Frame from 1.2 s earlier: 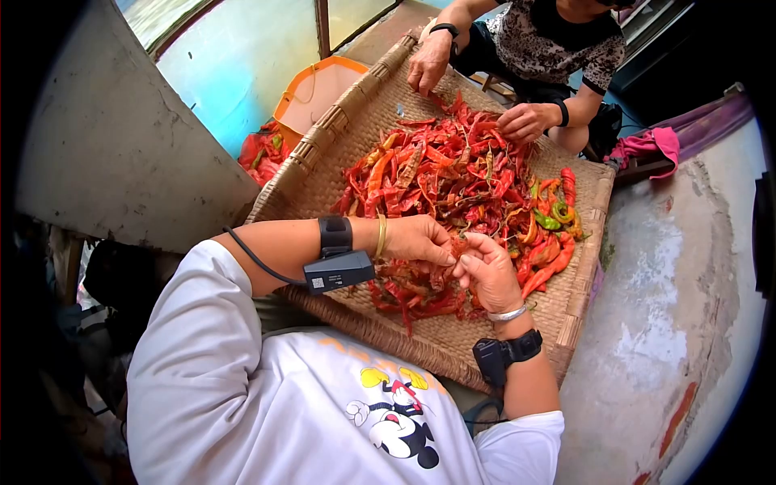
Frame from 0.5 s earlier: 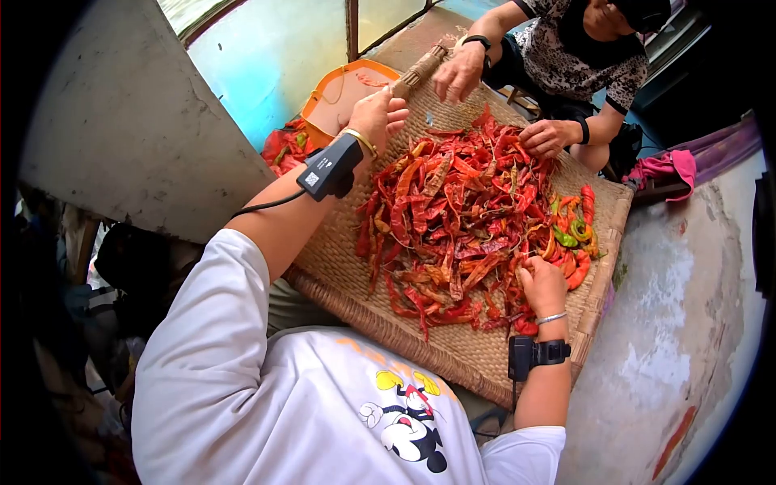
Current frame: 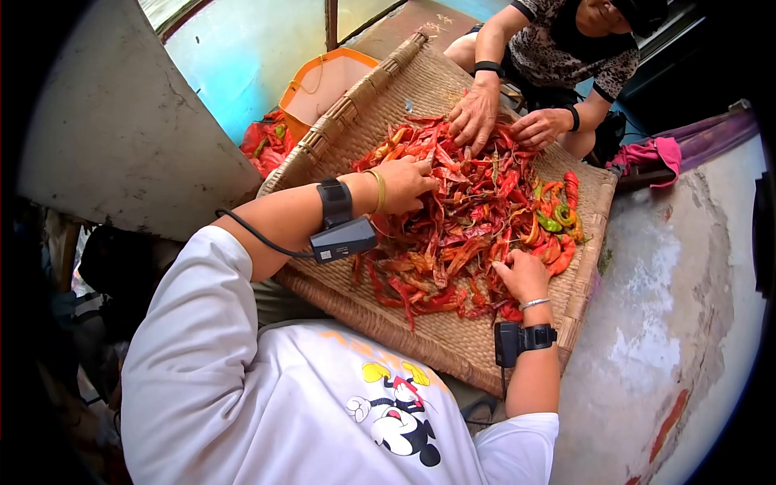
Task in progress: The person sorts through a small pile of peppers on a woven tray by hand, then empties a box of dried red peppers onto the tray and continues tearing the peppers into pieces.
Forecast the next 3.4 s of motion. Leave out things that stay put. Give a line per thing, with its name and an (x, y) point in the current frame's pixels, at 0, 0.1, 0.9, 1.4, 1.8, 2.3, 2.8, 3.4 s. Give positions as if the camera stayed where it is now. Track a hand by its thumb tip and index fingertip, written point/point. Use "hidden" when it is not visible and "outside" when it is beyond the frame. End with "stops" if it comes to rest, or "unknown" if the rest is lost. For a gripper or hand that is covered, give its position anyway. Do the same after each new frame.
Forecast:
long dried red pepper: hidden hidden (470, 236) (458, 167) (347, 90) hidden hidden hidden
left hand: (418, 200)/(435, 181) (420, 211)/(438, 193) (460, 241)/(460, 226) (453, 156)/(449, 168) (401, 91)/(406, 98) (414, 227)/(430, 209) (408, 216)/(413, 214) (450, 179)/(458, 179)
right hand: (497, 264)/(514, 265) (492, 262)/(509, 263) (474, 246)/(470, 251) (470, 252)/(469, 246) (454, 269)/(452, 242) (470, 267)/(477, 253) (487, 259)/(486, 253) (469, 269)/(458, 267)

